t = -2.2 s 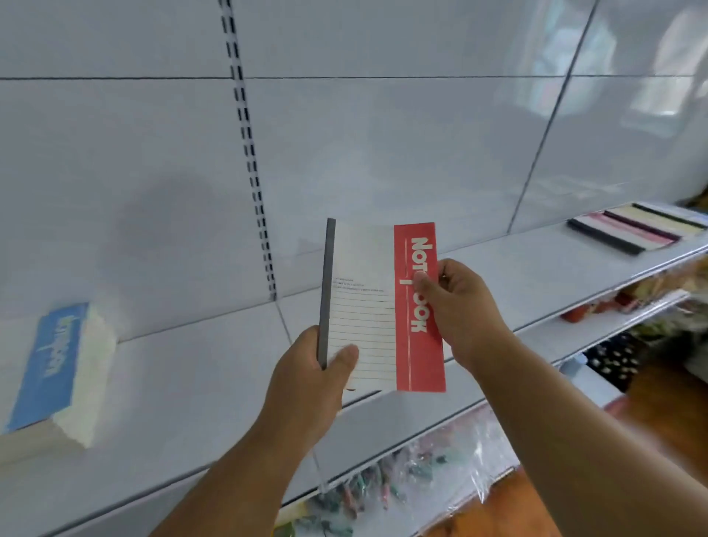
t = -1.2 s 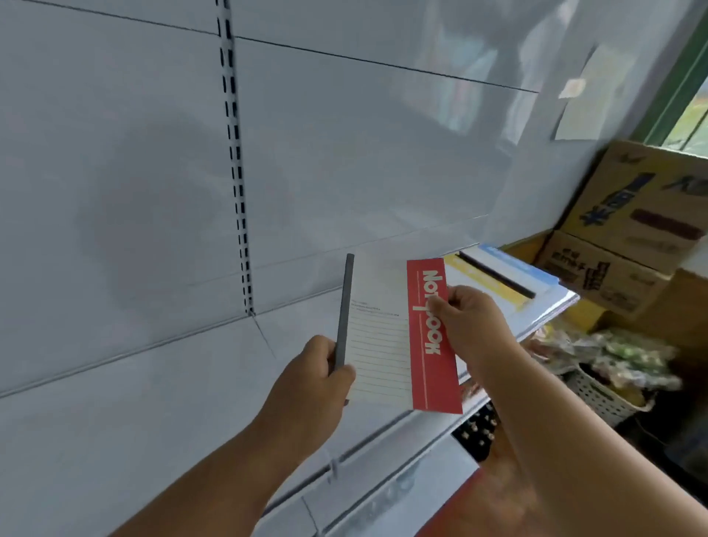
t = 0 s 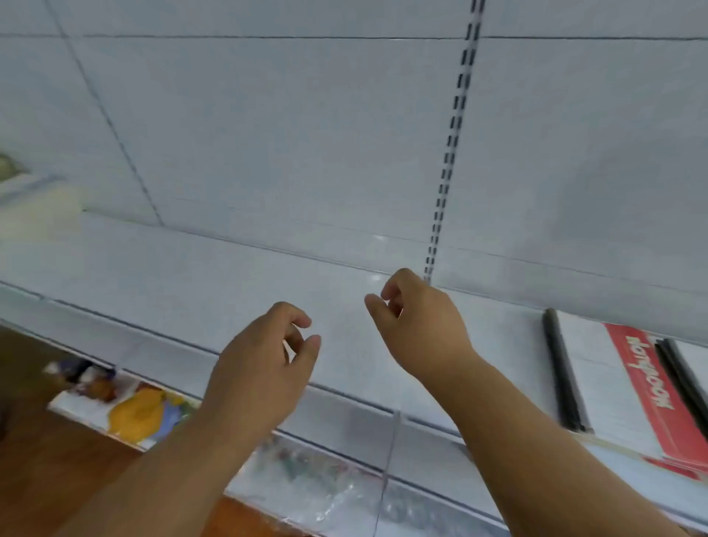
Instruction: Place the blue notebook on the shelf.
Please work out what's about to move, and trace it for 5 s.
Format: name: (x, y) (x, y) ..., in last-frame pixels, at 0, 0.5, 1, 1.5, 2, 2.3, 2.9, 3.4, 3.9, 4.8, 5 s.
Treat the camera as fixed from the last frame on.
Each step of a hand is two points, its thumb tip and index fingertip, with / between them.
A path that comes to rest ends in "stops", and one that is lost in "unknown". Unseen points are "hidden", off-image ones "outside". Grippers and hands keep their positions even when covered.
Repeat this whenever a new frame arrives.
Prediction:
blue and white notebooks: (3, 192) (3, 192) (3, 192) outside outside outside outside (136, 458) outside outside outside
left hand: (319, 336)/(312, 325) outside outside outside outside outside outside (104, 403)/(97, 381) outside outside outside
right hand: (371, 293)/(385, 297) outside outside outside (5, 204)/(12, 210) outside outside/(8, 272) (147, 490)/(164, 486) unknown

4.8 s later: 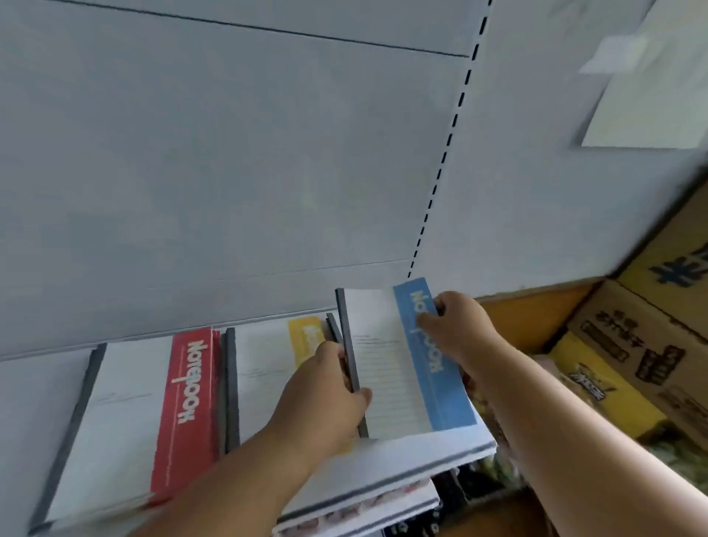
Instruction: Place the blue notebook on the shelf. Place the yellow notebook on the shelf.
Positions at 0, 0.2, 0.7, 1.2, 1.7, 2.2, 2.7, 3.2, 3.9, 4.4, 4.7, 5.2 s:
left hand: (369, 383)/(352, 348) (375, 380)/(354, 350) (319, 395)/(296, 374) unknown
right hand: (422, 318)/(430, 326) (408, 314)/(419, 320) (321, 341)/(341, 337) unknown

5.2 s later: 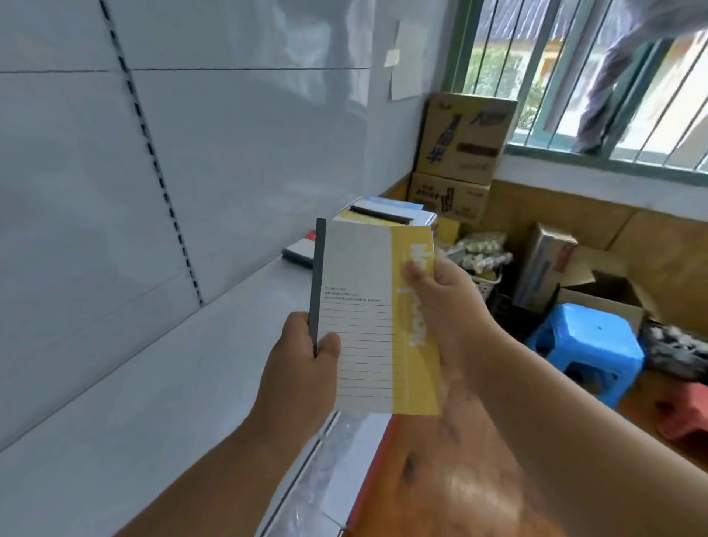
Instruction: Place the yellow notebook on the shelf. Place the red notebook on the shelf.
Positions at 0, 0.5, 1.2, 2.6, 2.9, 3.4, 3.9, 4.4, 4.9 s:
yellow and white notebooks: (374, 317) (421, 243) (364, 229) hidden hidden hidden hidden hidden hidden
left hand: (329, 328)/(325, 322) (406, 236)/(404, 240) (367, 223)/(365, 222) unknown
right hand: (403, 252)/(394, 274) (432, 200)/(435, 218) (360, 202)/(368, 197) outside unknown

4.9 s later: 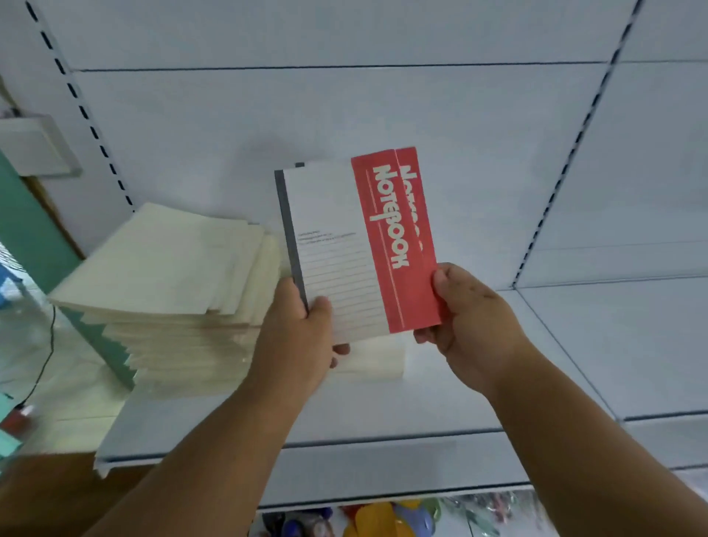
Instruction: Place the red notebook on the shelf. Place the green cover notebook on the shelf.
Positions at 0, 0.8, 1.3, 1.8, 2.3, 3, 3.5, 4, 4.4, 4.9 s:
red and white notebooks: (360, 247) outside outside outside outside outside stops
left hand: (319, 286)/(320, 277) outside outside outside outside outside outside outside outside (422, 367)/(413, 369)
right hand: (437, 271)/(408, 285) outside outside outside outside outside outside outside (559, 393)/(553, 421) (368, 320)/(397, 332)

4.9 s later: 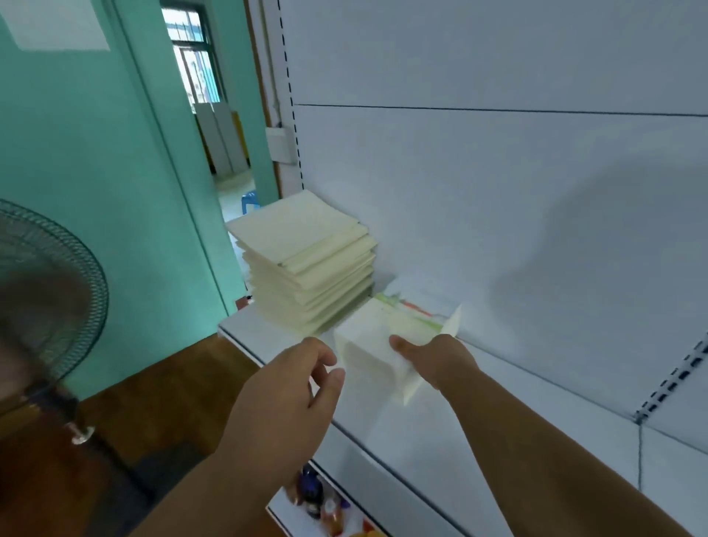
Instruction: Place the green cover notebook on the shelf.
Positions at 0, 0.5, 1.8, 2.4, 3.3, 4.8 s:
notebook with red-roofed house cover: (396, 323) (378, 271) hidden hidden hidden hidden
left hand: (341, 363)/(336, 360) (338, 294)/(343, 283) unknown
right hand: (392, 334)/(422, 364) (421, 287)/(395, 313) unknown

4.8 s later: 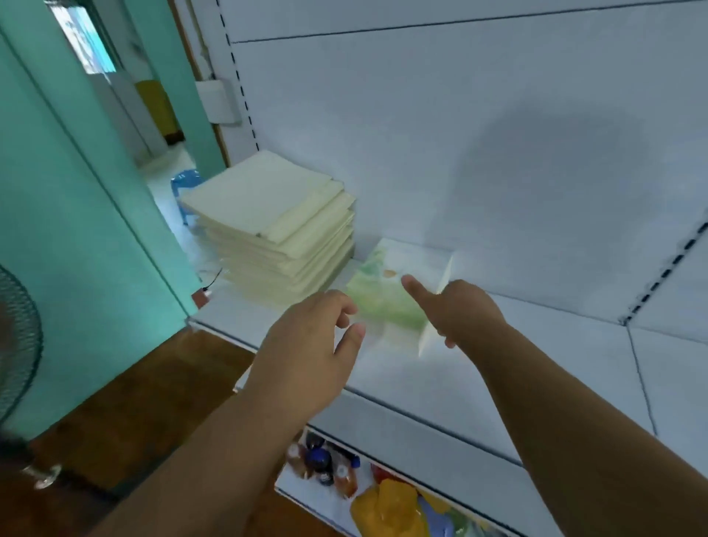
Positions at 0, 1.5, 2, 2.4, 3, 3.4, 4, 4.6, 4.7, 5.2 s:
green notebook with trees and tent cover: (396, 282) (413, 249) outside hidden outside outside hidden hidden hidden hidden
left hand: (364, 317)/(359, 302) (360, 262)/(379, 244) outside outside outside outside unknown
right hand: (405, 276)/(440, 325) (486, 294)/(440, 292) outside unknown

